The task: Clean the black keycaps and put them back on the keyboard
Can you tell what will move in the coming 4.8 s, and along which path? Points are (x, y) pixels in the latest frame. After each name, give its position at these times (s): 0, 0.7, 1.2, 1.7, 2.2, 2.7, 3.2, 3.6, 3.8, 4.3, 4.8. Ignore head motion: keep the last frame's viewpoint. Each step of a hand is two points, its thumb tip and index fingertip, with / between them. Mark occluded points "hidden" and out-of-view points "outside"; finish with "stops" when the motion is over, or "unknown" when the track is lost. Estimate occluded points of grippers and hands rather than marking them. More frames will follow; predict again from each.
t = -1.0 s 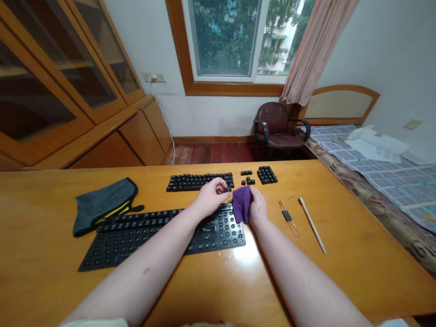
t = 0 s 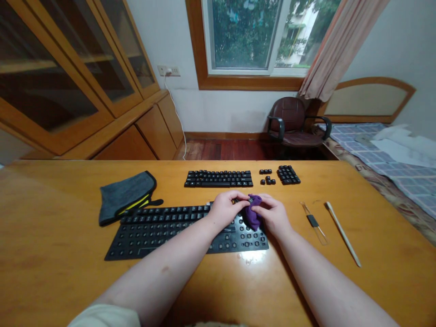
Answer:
right hand: (252, 208)/(252, 200) (254, 205)/(251, 202) (256, 204)/(254, 205) (259, 202)/(256, 199) (256, 204)/(253, 201) (253, 208)/(253, 205) (253, 207)/(251, 203) (256, 205)/(254, 204) (256, 204)/(253, 202) (254, 206)/(250, 199) (256, 203)/(251, 198)

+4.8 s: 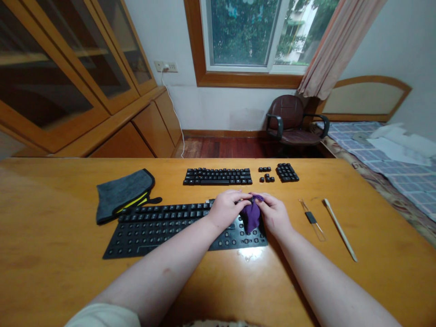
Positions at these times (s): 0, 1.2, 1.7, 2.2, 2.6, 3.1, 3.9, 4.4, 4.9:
purple cleaning cloth: (253, 213) (257, 212) (261, 208) stops
black keycap: (251, 200) (248, 198) (247, 196) (249, 195) (244, 200) (240, 205) hidden hidden hidden
left hand: (249, 202)/(252, 198) (250, 202)/(252, 197) (249, 201)/(251, 195) (251, 200)/(251, 190) (243, 204)/(247, 198) (240, 208)/(244, 204) (240, 210)/(244, 206) (240, 211)/(244, 208) (239, 213)/(243, 210)
right hand: (256, 200)/(250, 196) (262, 196)/(259, 192) (268, 192)/(265, 188) stops

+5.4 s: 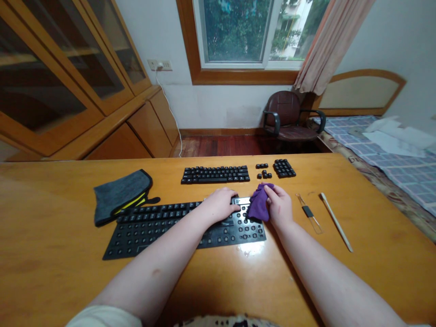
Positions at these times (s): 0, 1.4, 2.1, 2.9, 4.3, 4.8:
purple cleaning cloth: (260, 203) (259, 203) (259, 202) (253, 200) (248, 210) (249, 212)
black keycap: (277, 161) hidden (277, 157) (246, 191) (246, 195) (247, 196)
left hand: (240, 207)/(239, 196) (278, 159)/(276, 160) (276, 158)/(275, 157) (245, 194)/(244, 188) (245, 199)/(246, 195) (249, 202)/(247, 194)
right hand: (266, 187)/(262, 184) (265, 186)/(260, 185) (266, 184)/(261, 184) (259, 190)/(258, 185) (250, 201)/(247, 198) (253, 199)/(251, 199)

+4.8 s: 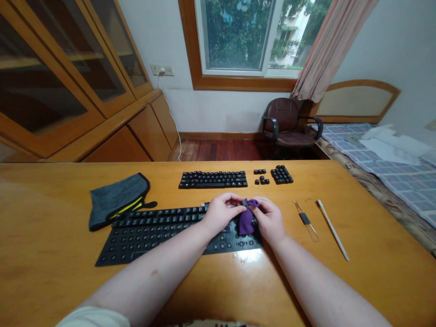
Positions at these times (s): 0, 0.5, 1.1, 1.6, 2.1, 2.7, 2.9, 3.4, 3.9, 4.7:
purple cleaning cloth: (247, 219) (245, 214) (245, 216) (245, 216) (245, 216) (246, 218) (246, 220) (246, 222) (251, 216) (264, 199)
left hand: (246, 208)/(244, 201) (243, 203)/(246, 197) (243, 206)/(244, 201) (243, 205)/(245, 199) (243, 205)/(246, 198) (242, 209)/(246, 204) (243, 209)/(246, 205) (242, 210)/(245, 207) (245, 207)/(249, 198) (241, 201)/(247, 207)
right hand: (251, 206)/(248, 206) (251, 204)/(250, 202) (248, 208)/(246, 204) (249, 206)/(246, 205) (253, 203)/(248, 201) (246, 208)/(245, 204) (248, 206)/(245, 205) (246, 208)/(246, 207) (256, 200)/(253, 198) (276, 189)/(270, 189)

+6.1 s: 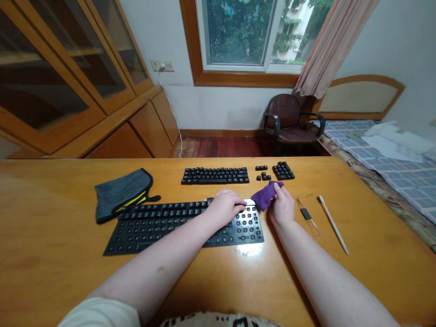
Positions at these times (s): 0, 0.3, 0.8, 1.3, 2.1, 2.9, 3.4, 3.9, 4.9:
purple cleaning cloth: (265, 195) (265, 195) (265, 196) (263, 196) (266, 201) (264, 200) (261, 194) (245, 205) (245, 211)
black keycap: (280, 163) (280, 163) (280, 163) (280, 163) (280, 163) (264, 167) (251, 170) (240, 198) (243, 203)
left hand: (246, 208)/(248, 206) (246, 209)/(247, 208) (245, 211)/(246, 209) (249, 220)/(250, 216) (263, 188)/(259, 188) (282, 162)/(279, 161) (253, 170)/(253, 170) (241, 202)/(241, 198) (239, 206)/(242, 203)
right hand: (277, 185)/(272, 190) (276, 185)/(271, 188) (276, 185)/(272, 190) (275, 185)/(273, 191) (274, 188)/(270, 191) (275, 187)/(272, 190) (273, 185)/(265, 181) (246, 206)/(244, 198) (249, 205)/(245, 204)

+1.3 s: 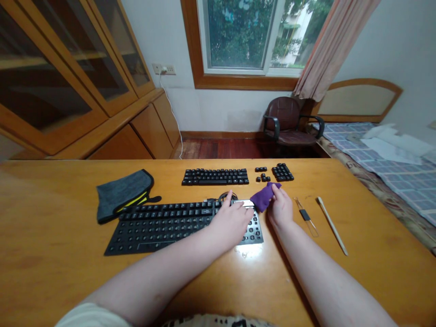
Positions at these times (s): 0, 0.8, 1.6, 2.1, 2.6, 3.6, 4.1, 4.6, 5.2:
purple cleaning cloth: (263, 197) (265, 202) (264, 201) (261, 195) (245, 206) (245, 211) stops
black keycap: (279, 165) (279, 165) (263, 168) (251, 171) (240, 198) stops
left hand: (249, 220)/(250, 216) (263, 189)/(259, 189) (281, 163)/(278, 163) (253, 171)/(253, 172) (240, 202)/(240, 199) (239, 207)/(241, 203) (243, 211)/(241, 205) (240, 204)/(244, 197) (239, 204)/(242, 195)
right hand: (274, 186)/(272, 192) (273, 189)/(269, 192) (274, 188)/(272, 191) (272, 186)/(264, 183) (246, 206)/(243, 199) (248, 206)/(244, 205) (248, 206)/(244, 206) (250, 202)/(247, 200) (246, 206)/(243, 201)

